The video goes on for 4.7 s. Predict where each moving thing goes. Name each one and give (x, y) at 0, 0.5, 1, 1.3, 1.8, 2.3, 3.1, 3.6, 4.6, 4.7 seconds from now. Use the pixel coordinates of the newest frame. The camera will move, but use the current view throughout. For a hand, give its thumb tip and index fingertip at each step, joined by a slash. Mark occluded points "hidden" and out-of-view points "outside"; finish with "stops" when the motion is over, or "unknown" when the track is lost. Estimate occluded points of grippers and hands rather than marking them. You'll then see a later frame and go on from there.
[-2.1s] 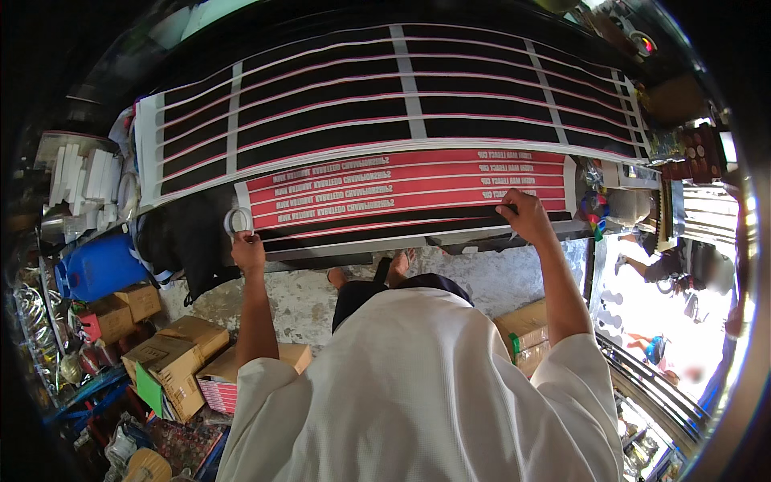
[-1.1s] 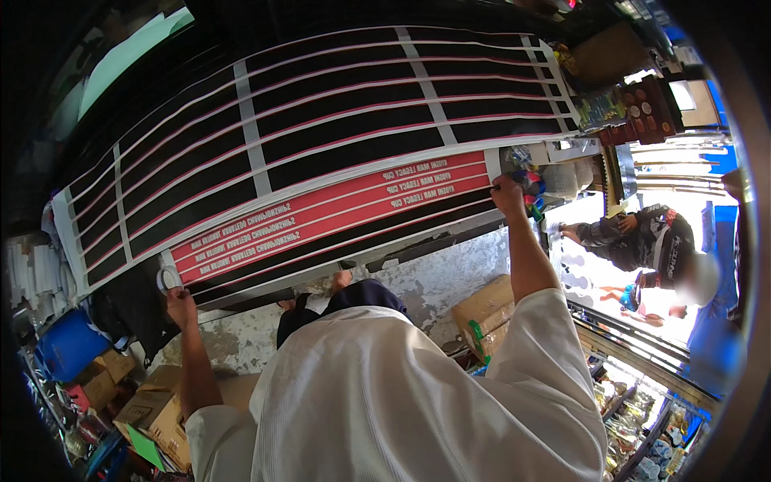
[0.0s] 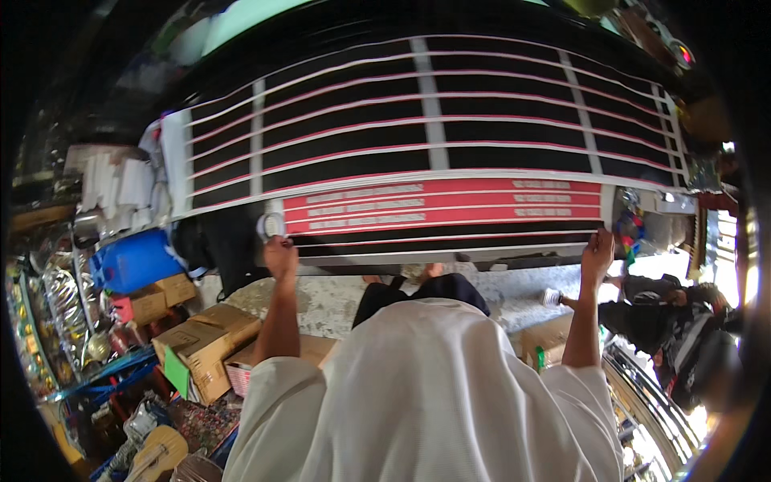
left hand: (288, 242)/(284, 241) (292, 241)/(292, 231) (297, 240)/(297, 229) (297, 239)/(297, 228) (298, 238)/(298, 228) (296, 237)/(297, 228) (292, 242)/(293, 233) (205, 252)/(192, 247) (174, 235)/(169, 241) (160, 235)/(157, 241)
right hand: (598, 240)/(601, 231) (438, 283)/(436, 274) (350, 262)/(350, 240) (350, 257)/(351, 235) (349, 257)/(352, 235) (349, 256)/(352, 234) (344, 262)/(345, 240) (348, 298)/(351, 279) stops

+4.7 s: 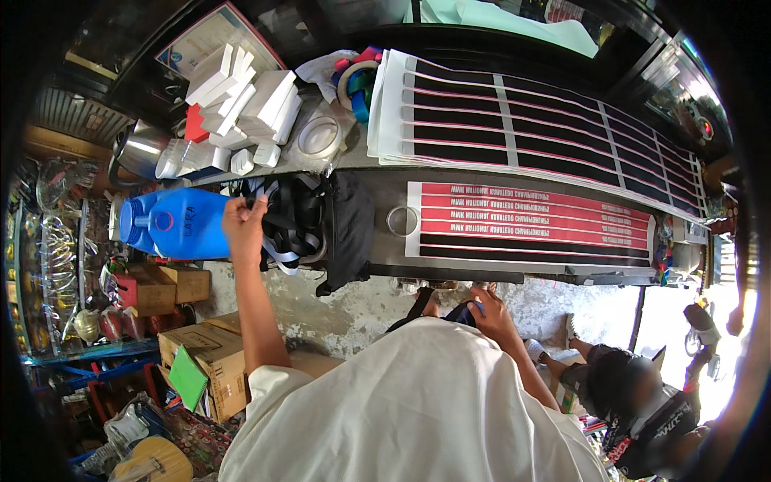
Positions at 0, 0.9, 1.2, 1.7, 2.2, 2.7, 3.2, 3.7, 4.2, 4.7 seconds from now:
black ribbon strip: (261, 195) (284, 250) (265, 274) (172, 298) (301, 372) (424, 307) (465, 293) (455, 291) (425, 318) (414, 308)
left hand: (261, 197)/(252, 204) (220, 251)/(197, 204) (182, 295)/(168, 261) (150, 362)/(131, 336) (263, 393)/(267, 378) (354, 310)/(360, 289) (330, 280)/(332, 272) (321, 279)/(326, 266) (314, 239)/(307, 208) (323, 251)/(295, 206)
right hand: (472, 304)/(475, 288) (370, 272)/(368, 230) (350, 237)/(346, 224) (330, 220)/(338, 212) (324, 366)/(306, 359) (479, 306)/(484, 300) (531, 297)/(533, 296) (504, 312)/(504, 308) (503, 324)/(505, 322) (486, 329)/(486, 327)

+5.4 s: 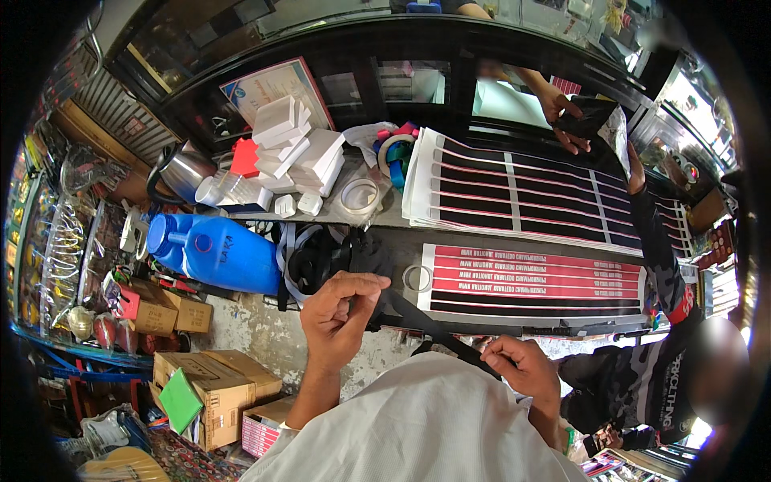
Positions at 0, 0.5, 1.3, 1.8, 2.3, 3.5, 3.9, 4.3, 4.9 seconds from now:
black ribbon strip: (440, 335) (421, 345) (438, 347) (448, 347) (452, 345) (455, 348) (464, 346) (462, 346) (467, 331)
left hand: (375, 295)/(373, 293) (345, 298)/(347, 269) (377, 305)/(369, 274) (397, 308)/(387, 278) (404, 302)/(394, 275) (393, 314)/(389, 301) (405, 315)/(401, 295) (404, 315)/(401, 295) (367, 301)/(363, 282)
right hand: (486, 358)/(487, 357) (483, 360)/(483, 358) (483, 360)/(483, 358) (483, 360)/(482, 356) (486, 359)/(485, 356) (511, 360)/(511, 359) (516, 357)/(518, 356) (512, 358)/(514, 357) (534, 356)/(537, 349)

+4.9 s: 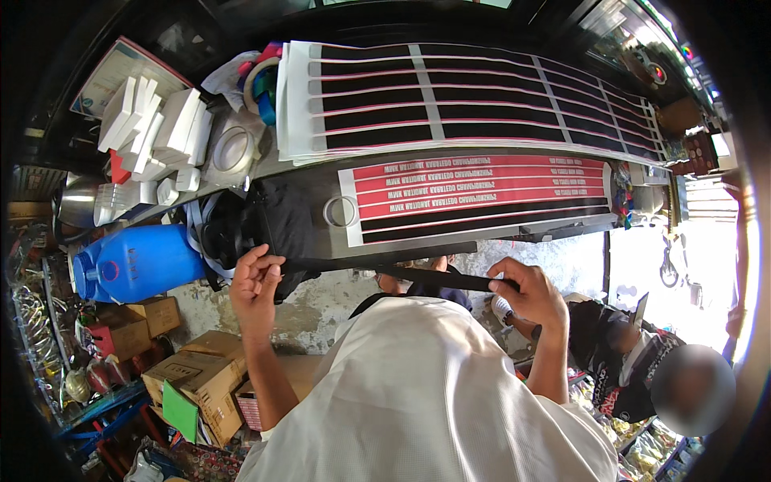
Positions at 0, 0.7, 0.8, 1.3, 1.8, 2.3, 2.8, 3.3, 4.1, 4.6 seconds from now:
black ribbon strip: (404, 274) (471, 226) (477, 222) (490, 207) (484, 209) (485, 206) (498, 198) stops
left hand: (279, 266)/(269, 245) (290, 244)/(288, 224) (287, 242)/(284, 223) (314, 233)/(313, 219) (330, 230)/(330, 213) (337, 226)/(335, 210) (350, 228)/(348, 213) (356, 224)/(356, 214) (363, 221)/(359, 213) (362, 220)/(360, 212)
right hand: (493, 286)/(495, 277) (581, 222)/(582, 213) (586, 214)/(588, 208) (598, 195)/(598, 190) (599, 193)/(600, 190) (603, 198)/(605, 194) (547, 213)/(547, 207) (472, 239)/(470, 229) (418, 232)/(415, 215) (418, 230)/(415, 213)

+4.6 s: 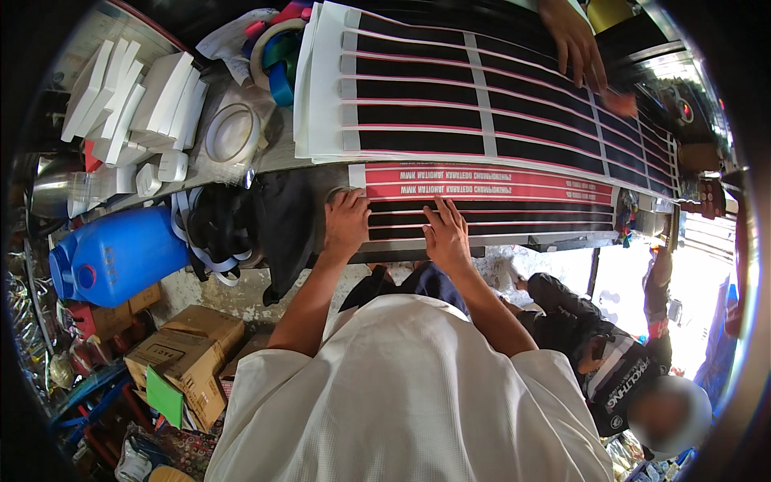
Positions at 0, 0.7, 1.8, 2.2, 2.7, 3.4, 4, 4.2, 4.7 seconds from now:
black ribbon strip: hidden hidden (182, 248) (49, 371) (325, 355) (467, 232) (507, 197) stops
left hand: (369, 212)/(367, 203) (369, 215)/(368, 201) (201, 232)/(191, 237) (107, 289)/(109, 282) (328, 377)/(313, 359) (324, 239)/(322, 241) (361, 190)/(357, 187) (358, 189)/(355, 187) (352, 190)/(351, 188)
right hand: (427, 228)/(427, 210) (429, 228)/(427, 211) (421, 258)/(416, 240) (416, 258)/(410, 241) (359, 378)/(338, 332) (571, 250)/(574, 252) (563, 204)/(568, 204) (554, 198)/(558, 196) (544, 197)/(548, 195)

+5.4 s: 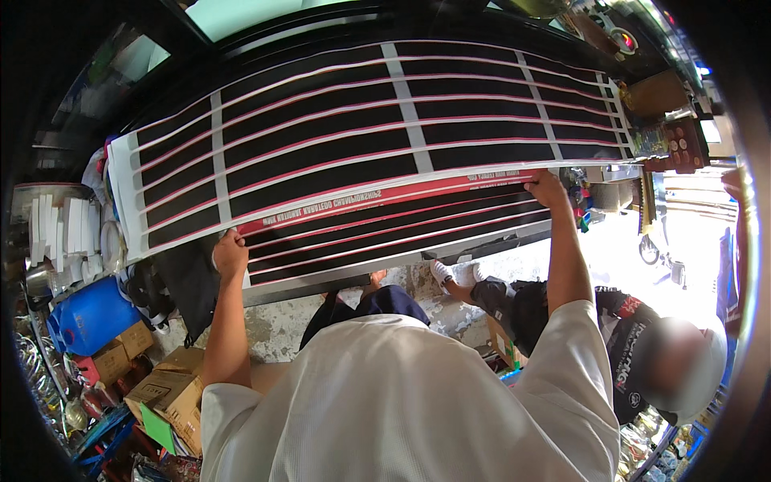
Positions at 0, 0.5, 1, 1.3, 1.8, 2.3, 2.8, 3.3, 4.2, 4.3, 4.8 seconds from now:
black ribbon strip: (387, 212) (389, 211) (354, 220) stops
black ribbon strip: hidden hidden hidden hidden hidden hidden (162, 297) (90, 301) (194, 409) (194, 413) (160, 330)
left hand: (239, 239)/(239, 238) (239, 241)/(237, 238) (238, 257)/(234, 253) (156, 300)/(149, 300) (165, 293)/(155, 291) (168, 298)/(160, 291) (175, 295)/(167, 292) (87, 309)/(94, 300) (186, 429)/(178, 415) (184, 425)/(176, 409) (147, 335)/(142, 323)
right hand: (524, 187)/(530, 182) (525, 182)/(540, 172) (349, 310)/(344, 300) (346, 303)/(346, 294) (319, 316)/(320, 304) (316, 319)/(319, 306) (315, 320)/(315, 305) (315, 319)/(314, 305) (208, 422)/(195, 399) (208, 432)/(198, 410) (214, 379)/(215, 374)

